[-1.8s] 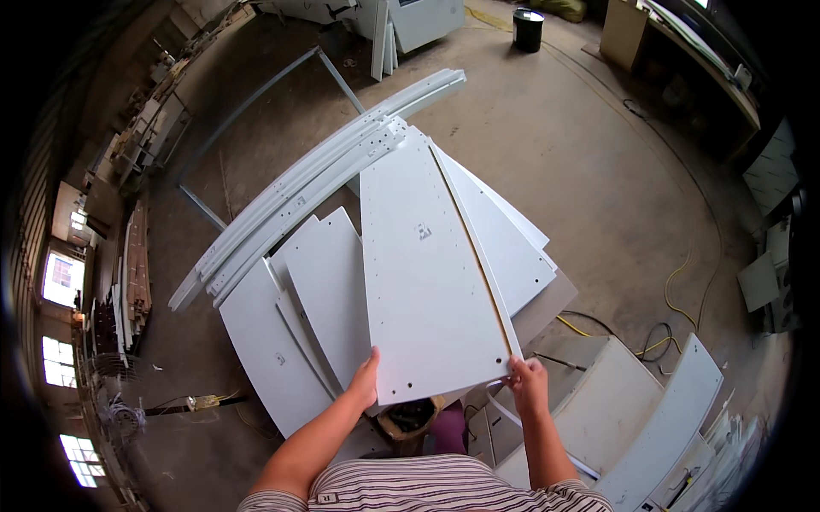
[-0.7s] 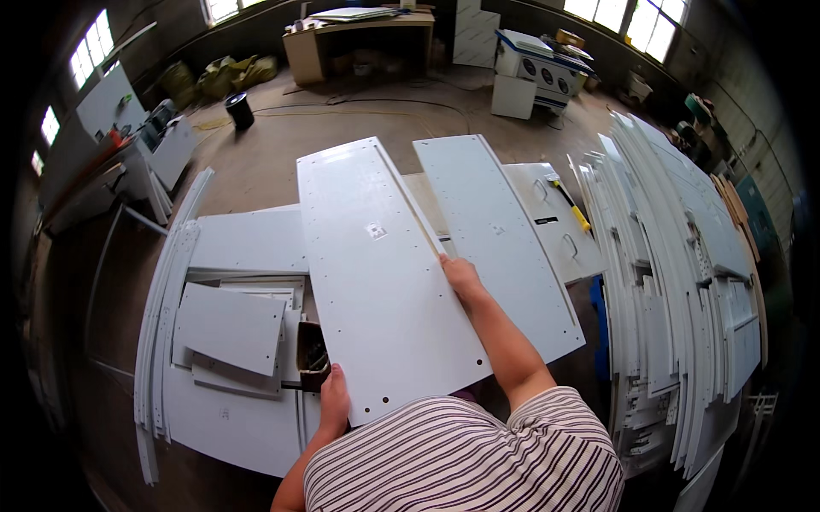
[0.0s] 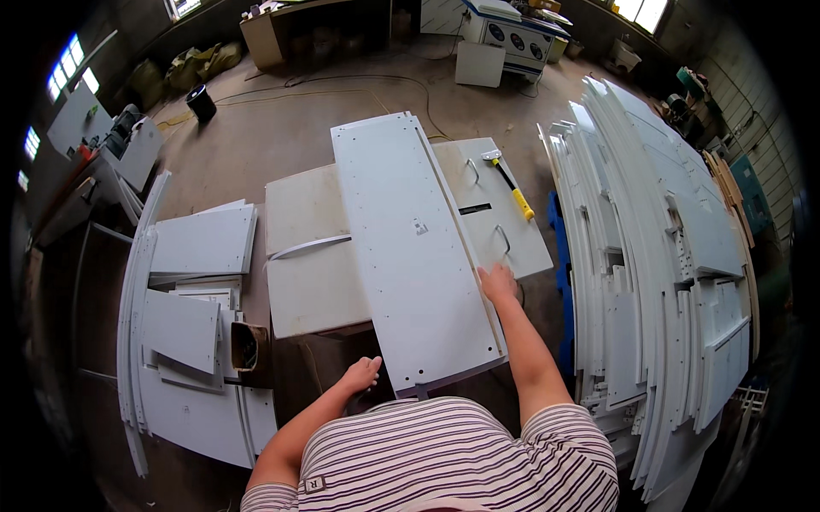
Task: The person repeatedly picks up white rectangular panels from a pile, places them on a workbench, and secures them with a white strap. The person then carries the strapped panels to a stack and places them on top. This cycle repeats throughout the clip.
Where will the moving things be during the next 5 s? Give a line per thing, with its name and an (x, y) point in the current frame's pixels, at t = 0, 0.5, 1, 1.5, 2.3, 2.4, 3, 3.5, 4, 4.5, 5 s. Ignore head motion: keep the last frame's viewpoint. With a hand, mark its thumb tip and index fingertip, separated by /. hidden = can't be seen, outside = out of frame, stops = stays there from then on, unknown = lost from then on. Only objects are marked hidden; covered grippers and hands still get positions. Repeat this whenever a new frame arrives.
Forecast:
white drilled panel with label: (413, 250) (415, 263) (438, 260) (446, 259) (455, 244) (455, 244) (455, 244) (455, 244) (455, 260) (449, 259) (452, 250)
white plastic strap: (309, 246) (309, 246) (309, 246) (309, 246) (395, 207) (392, 202) (401, 190) (428, 248) (430, 234) (432, 221) (432, 221)
left hand: (379, 360)/(378, 371) (378, 348)/(373, 352) (416, 346)/(402, 342) (331, 256)/(338, 261) (322, 169)/(323, 172) (311, 159)/(302, 157) (347, 164)/(339, 160) (357, 238)/(340, 227) (409, 407)/(400, 396) (397, 429)/(391, 423) (394, 435)/(390, 429)
right hand: (479, 266)/(496, 273) (483, 327)/(487, 346) (518, 331)/(520, 348) (532, 331)/(534, 342) (507, 183)/(511, 187) (522, 184)/(522, 191) (508, 184)/(506, 189) (515, 235)/(526, 221) (544, 340)/(545, 342) (520, 363)/(506, 368) (500, 358)/(491, 365)

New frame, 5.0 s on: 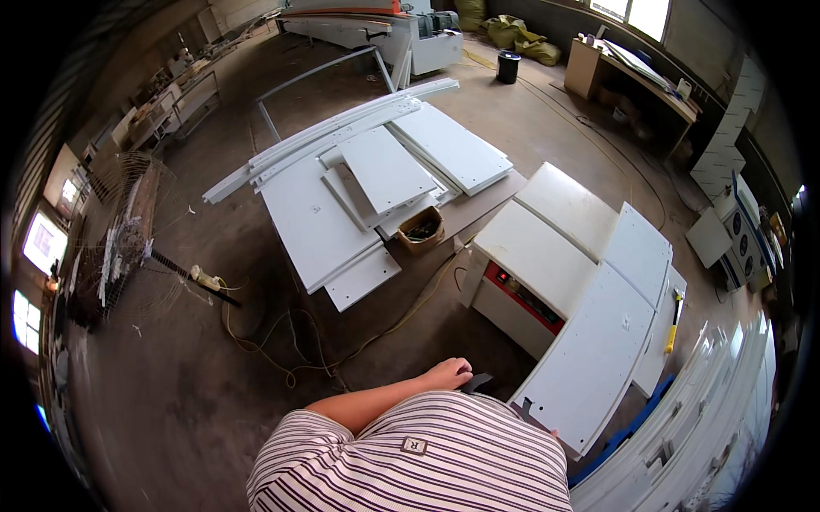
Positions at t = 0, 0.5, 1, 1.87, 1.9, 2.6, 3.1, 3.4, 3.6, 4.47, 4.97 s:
white drilled panel with label: (612, 320) (613, 320) (609, 321) (621, 273) (620, 272) (629, 273) (627, 268) (627, 268) (627, 268) (627, 268) (638, 266)
white plastic strap: (630, 283) (630, 283) (630, 283) (650, 229) stops
white plastic strap: hidden hidden hidden (552, 221) (552, 221) (551, 219) (649, 248) (658, 247) (672, 253) (644, 268) (637, 277)
left hand: (471, 376)/(469, 371) (474, 376)/(472, 372) (477, 373)/(476, 370) (546, 308)/(542, 313) (544, 302)/(540, 307) (531, 209)/(534, 213) (631, 225)/(625, 239) (628, 156)/(626, 158) (653, 154)/(648, 144) (593, 232)/(592, 204) (588, 304)/(572, 302)
right hand: (556, 422)/(543, 422) (556, 417)/(544, 416) (557, 427)/(547, 423) (597, 357)/(582, 361) (597, 358)/(582, 362) (614, 351)/(606, 355) (649, 264)/(657, 259) (692, 317)/(685, 328) (698, 321)/(685, 330) (629, 339)/(629, 347) (626, 352)/(619, 361)

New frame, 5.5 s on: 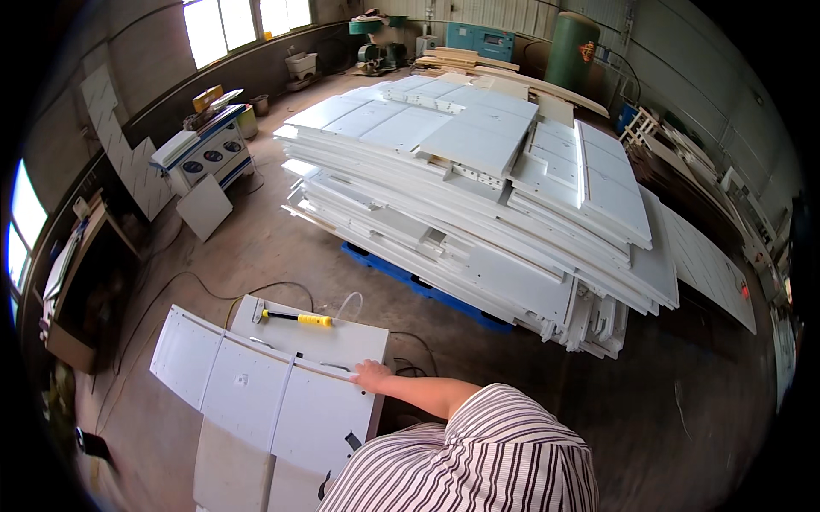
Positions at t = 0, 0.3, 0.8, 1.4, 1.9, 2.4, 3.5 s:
white drilled panel with label: (252, 390) (254, 389) (261, 392) (258, 393) (280, 448) (323, 506) (461, 241)
white plastic strap: (211, 371) (211, 371) (211, 371) (211, 372) (239, 409) (282, 484) (456, 201)
white plastic strap: (282, 403) (282, 403) (282, 403) (277, 406) (305, 483) outside (433, 326)
left hand: (334, 450)/(333, 457) (336, 450)/(334, 457) (344, 469)/(344, 477) (343, 480)/(353, 474) outside outside (294, 410)/(296, 396)
right hand: (352, 379)/(361, 372) (356, 379)/(365, 371) (360, 380)/(366, 371) (360, 374)/(374, 375) (414, 498)/(427, 492) (296, 450)/(310, 449) (538, 210)/(522, 213)

